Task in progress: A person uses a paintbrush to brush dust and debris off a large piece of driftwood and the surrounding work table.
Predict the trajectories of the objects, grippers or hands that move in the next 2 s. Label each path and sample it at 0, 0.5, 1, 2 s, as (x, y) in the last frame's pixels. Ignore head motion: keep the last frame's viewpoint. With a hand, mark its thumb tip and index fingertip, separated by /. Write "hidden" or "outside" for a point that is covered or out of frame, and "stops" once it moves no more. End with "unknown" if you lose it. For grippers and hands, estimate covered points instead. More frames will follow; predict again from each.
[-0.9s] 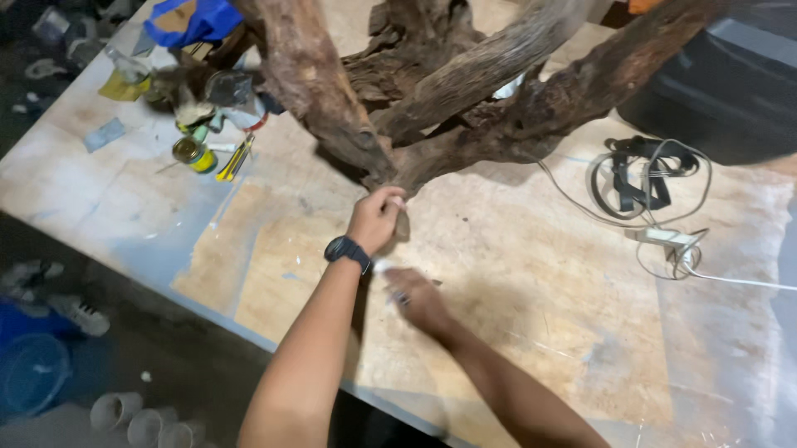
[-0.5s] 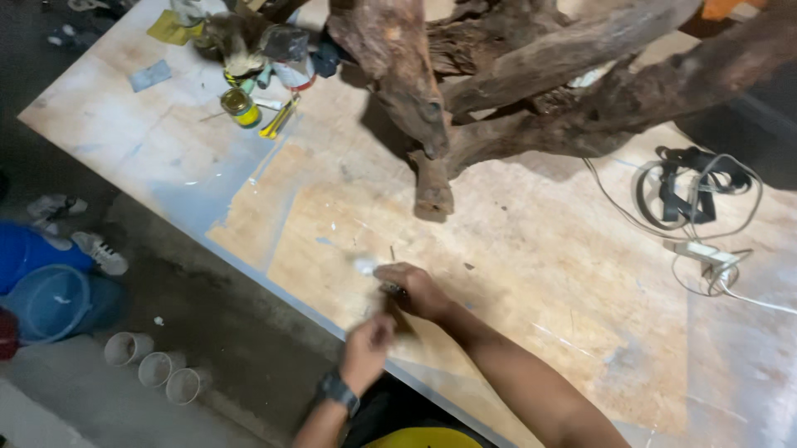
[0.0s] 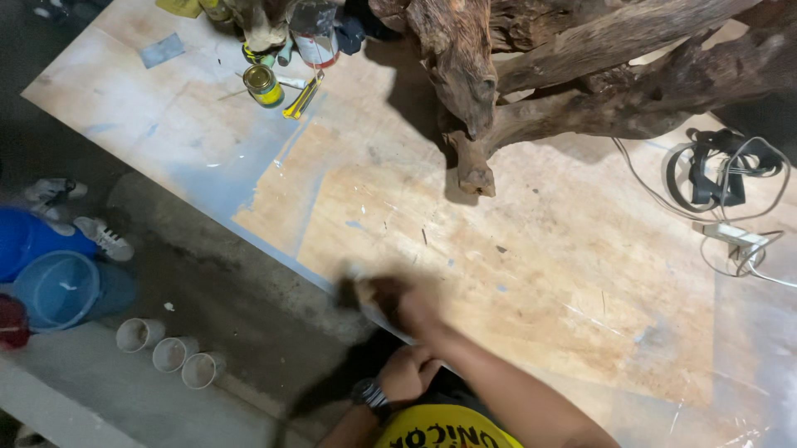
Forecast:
small paintbrush: (371, 294) (386, 280) (442, 174) (415, 126)
left hand: (442, 364)/(437, 370) (443, 369)/(441, 367) (416, 325)/(418, 317) (389, 295)/(384, 296)
right hand: (389, 307)/(370, 291) (377, 280)/(364, 273) (436, 194)/(433, 174) (414, 145)/(405, 125)

